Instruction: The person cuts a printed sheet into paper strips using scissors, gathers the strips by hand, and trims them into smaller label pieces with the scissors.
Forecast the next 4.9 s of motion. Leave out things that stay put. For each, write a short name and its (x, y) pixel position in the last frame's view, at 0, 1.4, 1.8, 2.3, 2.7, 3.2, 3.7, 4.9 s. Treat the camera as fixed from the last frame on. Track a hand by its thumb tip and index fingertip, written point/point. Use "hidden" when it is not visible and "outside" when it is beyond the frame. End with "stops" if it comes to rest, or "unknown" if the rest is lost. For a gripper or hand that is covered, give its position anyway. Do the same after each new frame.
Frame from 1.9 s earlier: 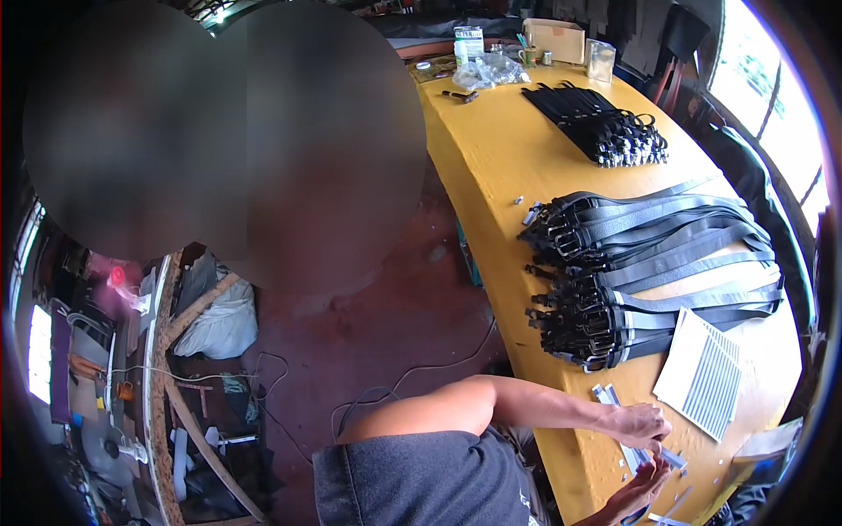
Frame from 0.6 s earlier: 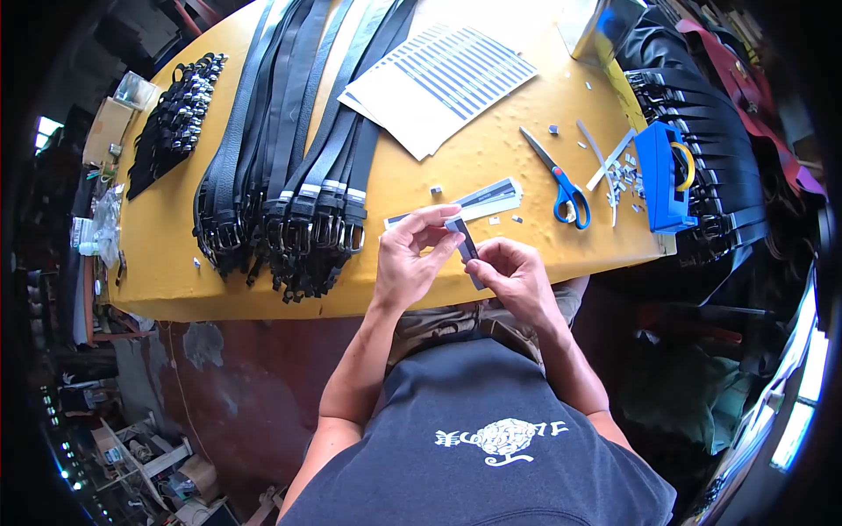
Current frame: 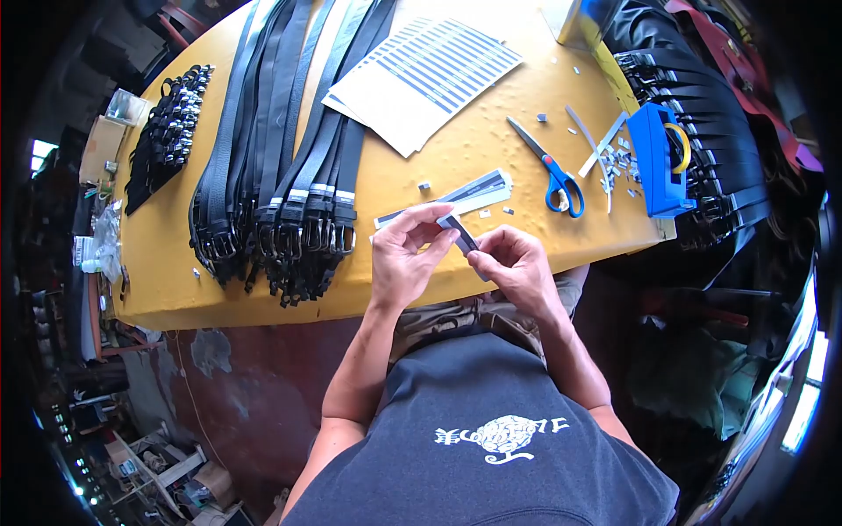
small stack of printed paper strips: (466, 242) (464, 232) (453, 242) (444, 246) (446, 241) (440, 236) (439, 238) (416, 224)
blue-handled scissors: (547, 162) (547, 162) (547, 162) (547, 162) (547, 162) (534, 198) (498, 228) (473, 295)
left hand: (453, 234)/(449, 207) (425, 221)/(421, 204) (417, 242)/(416, 225) (464, 252)/(458, 257) (464, 243)/(458, 253) (455, 234)/(454, 245) (458, 234)/(456, 245) (427, 193)/(439, 218)
right hand: (471, 255)/(476, 255) (491, 247)/(496, 233) (495, 244)/(493, 236) (501, 226)/(509, 225) (558, 195)/(578, 181) (530, 245)/(526, 214) (482, 285)/(482, 247) (521, 338)/(457, 320)

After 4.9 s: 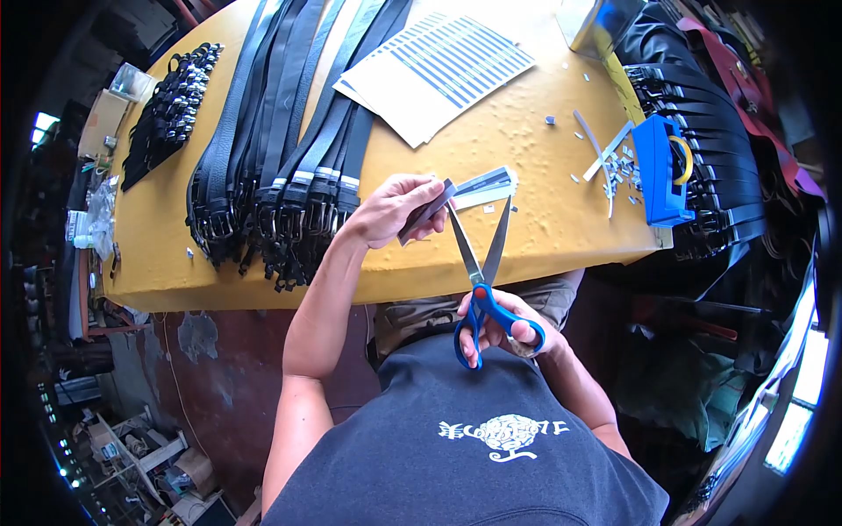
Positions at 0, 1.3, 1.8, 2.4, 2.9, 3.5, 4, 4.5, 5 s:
small stack of printed paper strips: (425, 212) (454, 234) (466, 223) (454, 212) (448, 219) (451, 237) (440, 224) (438, 231) (440, 232)
blue-handled scissors: (480, 285) (535, 203) (517, 188) (521, 186) (509, 182) (496, 190) (473, 254) stops
left hand: (438, 182)/(448, 208) (471, 223)/(469, 244) (465, 227)/(466, 222) (444, 225)/(448, 204) (438, 230)/(442, 210) (447, 240)/(446, 229) (448, 218)/(445, 222) (452, 225)/(453, 226) (454, 224)/(457, 226)
right hand: (528, 329)/(461, 310) (503, 242)/(511, 216) (493, 222)/(504, 195) (495, 215)/(510, 197) (485, 215)/(500, 193) (475, 229)/(487, 198) (458, 303)/(466, 263) stops

